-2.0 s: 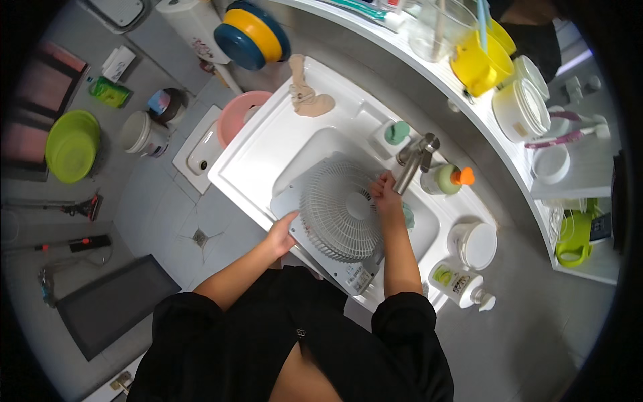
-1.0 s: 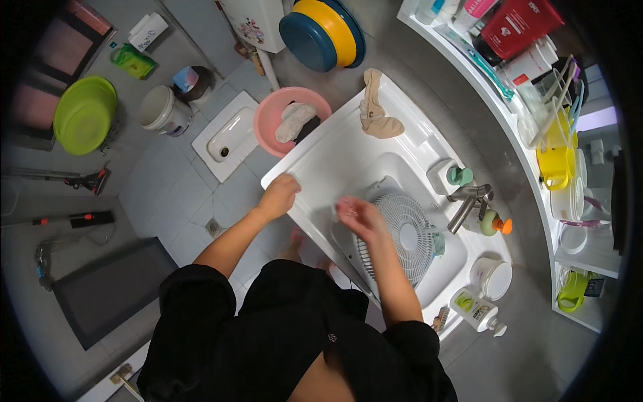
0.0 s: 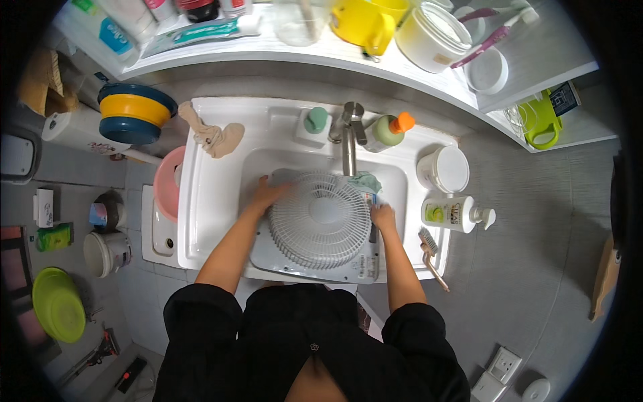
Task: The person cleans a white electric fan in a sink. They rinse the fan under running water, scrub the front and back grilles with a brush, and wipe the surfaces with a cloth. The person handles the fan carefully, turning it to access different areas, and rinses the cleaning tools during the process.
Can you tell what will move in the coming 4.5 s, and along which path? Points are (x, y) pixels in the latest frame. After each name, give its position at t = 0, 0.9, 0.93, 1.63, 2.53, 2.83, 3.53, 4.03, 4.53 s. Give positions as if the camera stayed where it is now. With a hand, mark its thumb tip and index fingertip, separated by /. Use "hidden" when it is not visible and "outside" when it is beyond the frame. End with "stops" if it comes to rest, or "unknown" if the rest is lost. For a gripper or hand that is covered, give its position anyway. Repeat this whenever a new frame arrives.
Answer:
light grey fan grille cover: (318, 225) (352, 238) (353, 237) (321, 226) (308, 236) (310, 228) (330, 217) (323, 223) (330, 223)
left hand: (291, 183)/(267, 177) (328, 178)/(326, 187) (331, 178)/(329, 187) (269, 186)/(274, 187) (241, 219)/(255, 223) (261, 268)/(271, 266) (295, 243)/(307, 233) (309, 238)/(320, 228) (319, 233)/(330, 223)
right hand: (369, 204)/(379, 205) (413, 256)/(413, 248) (414, 257)/(413, 248) (371, 201)/(365, 205) (322, 181)/(324, 182) (361, 194)/(363, 192) (356, 182)/(353, 187) (343, 185)/(331, 187) (370, 180)/(354, 187)

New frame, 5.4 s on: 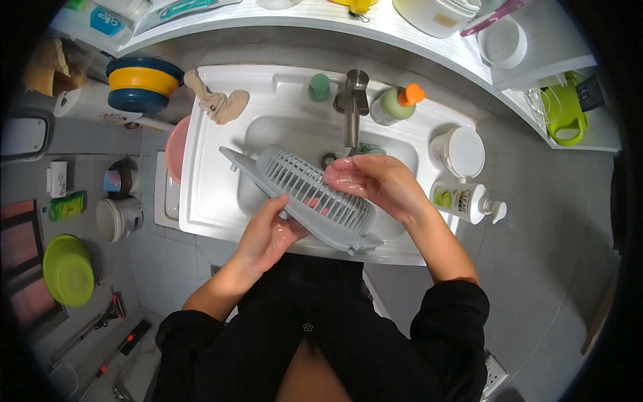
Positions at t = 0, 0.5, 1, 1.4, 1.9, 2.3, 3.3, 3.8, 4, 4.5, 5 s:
light grey fan grille cover: (305, 200) (306, 194) (315, 205) (288, 197) (263, 191) (242, 170) (311, 222) (324, 185) (281, 225) (336, 201) (375, 222)
left hand: (285, 195)/(301, 188) (251, 227)/(273, 208) (257, 230)/(274, 222) (264, 267)/(272, 250) (183, 233)/(228, 217) (171, 166)/(179, 159) (247, 211)/(240, 197) (226, 202)/(217, 189) (200, 215)/(198, 206) (278, 183)/(269, 182) (319, 192)/(307, 193)
right hand: (359, 161)/(341, 167) (395, 193)/(393, 194) (390, 174)/(383, 173) (343, 137)/(339, 135) (340, 181)/(335, 176) (318, 190)/(320, 181) (379, 245)/(375, 237) (412, 224)/(417, 213) (361, 237)/(363, 225) (399, 217)/(399, 208) (438, 243)/(441, 234)

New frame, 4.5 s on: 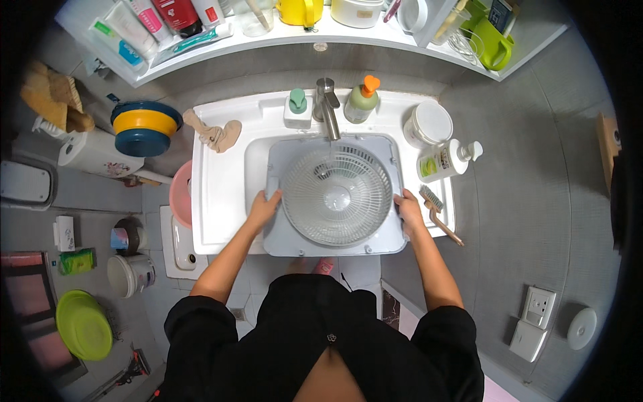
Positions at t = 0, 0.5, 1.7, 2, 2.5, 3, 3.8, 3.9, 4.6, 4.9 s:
light grey fan grille cover: (335, 196) (374, 204) (295, 196) (327, 184) stops
green cleaning cloth: hidden hidden (366, 167) (351, 169) (301, 188) (335, 178) (335, 159) (334, 156) (316, 214) (309, 208)
left hand: (279, 190)/(272, 196) (318, 192)/(308, 201) (245, 206)/(243, 208) (281, 186)/(276, 190) (286, 184)/(281, 187) (287, 181)/(282, 186) (285, 179)/(281, 185) stops
right hand: (394, 196)/(392, 189) (436, 203)/(437, 197) (367, 167)/(369, 159) (356, 166)/(357, 152) (307, 196)/(296, 185) (340, 181)/(336, 165) (340, 161)/(335, 154) (340, 159)/(335, 153) (321, 215)/(318, 206) (309, 208)/(305, 200)

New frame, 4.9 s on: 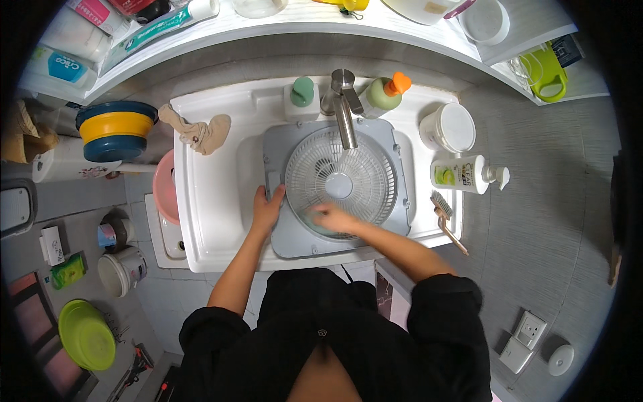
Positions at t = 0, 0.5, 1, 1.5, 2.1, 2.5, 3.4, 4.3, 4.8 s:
light grey fan grille cover: (338, 188) (337, 186) (336, 184) (339, 187) (314, 215) (293, 214) (326, 225) (256, 205) (282, 238)
green cleaning cloth: (313, 215) (334, 158) (277, 178) (343, 160) (359, 164) (373, 159) stops
left hand: (281, 186)/(277, 190) (265, 182)/(281, 184) (262, 178)/(276, 176) (293, 197)/(290, 185) (258, 225)/(264, 221) (229, 227)/(237, 227) (293, 243)/(288, 213) (192, 258)/(200, 239) (222, 255)/(234, 249)
right hand: (314, 216)/(308, 205) (338, 158)/(335, 159) (274, 188)/(269, 173) (344, 162)/(341, 154) (365, 167)/(359, 158) (371, 180)/(370, 168) (429, 167)/(413, 172) (338, 172)/(339, 142) (322, 190)/(326, 185)

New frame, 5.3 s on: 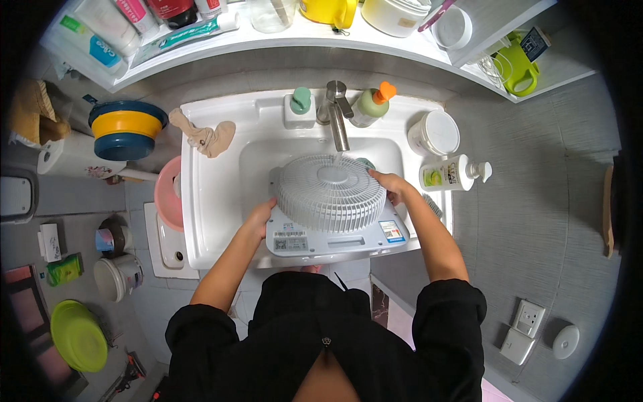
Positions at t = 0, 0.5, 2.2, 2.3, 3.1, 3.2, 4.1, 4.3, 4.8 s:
light grey fan grille cover: (334, 204) (330, 192) (327, 207) (327, 207) (323, 205) (322, 204) (326, 201) (331, 200) (334, 187)
left hand: (275, 198)/(287, 202) (277, 185)/(288, 190) (278, 203)/(287, 208) (279, 204)/(287, 209) (276, 190)/(289, 196) (275, 190)/(289, 195) (265, 193)/(278, 195) (270, 194)/(284, 195) (282, 190)/(299, 189)
right hand: (368, 169)/(377, 185) (346, 143)/(341, 149) (303, 184)/(301, 172) (307, 175)/(307, 164) (331, 150)/(320, 152) (325, 164)/(315, 172) (343, 152)/(332, 157) (354, 156)/(346, 169) (381, 133)/(372, 141)

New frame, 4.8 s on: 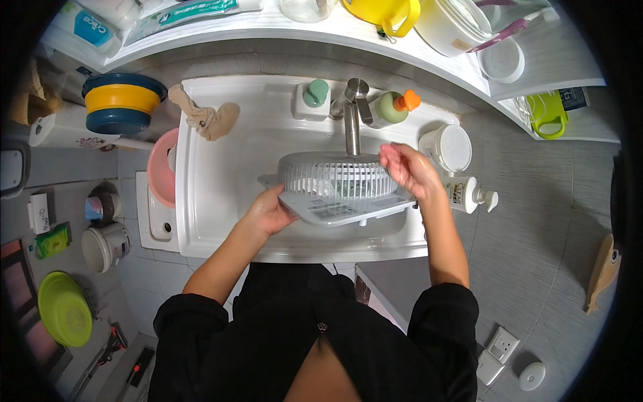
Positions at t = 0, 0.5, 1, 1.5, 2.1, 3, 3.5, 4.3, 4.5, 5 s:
light grey fan grille cover: (339, 189) (324, 202) (324, 195) (314, 215) (312, 243) (317, 248) (318, 252) (309, 217) (307, 225) (294, 223)
wooden-handled scrub brush: hidden hidden hidden hidden hidden hidden hidden (433, 229) (426, 234) (264, 308)
left hand: (283, 185)/(301, 186) (263, 193)/(283, 194) (267, 188)/(285, 189) (268, 200)/(290, 195) (262, 218)/(287, 212) (260, 214)/(290, 211) (265, 212)/(294, 212) (252, 207)/(272, 204) (254, 220)/(273, 214) (248, 210)/(268, 199)
right hand: (397, 143)/(387, 150) (358, 147)/(347, 151) (369, 119)/(360, 128) (343, 222)/(339, 180) (346, 242)/(338, 209) (353, 254)/(343, 219) (348, 285)/(343, 222) (432, 228)/(437, 221) (422, 231)/(428, 219) (342, 230)/(325, 211)

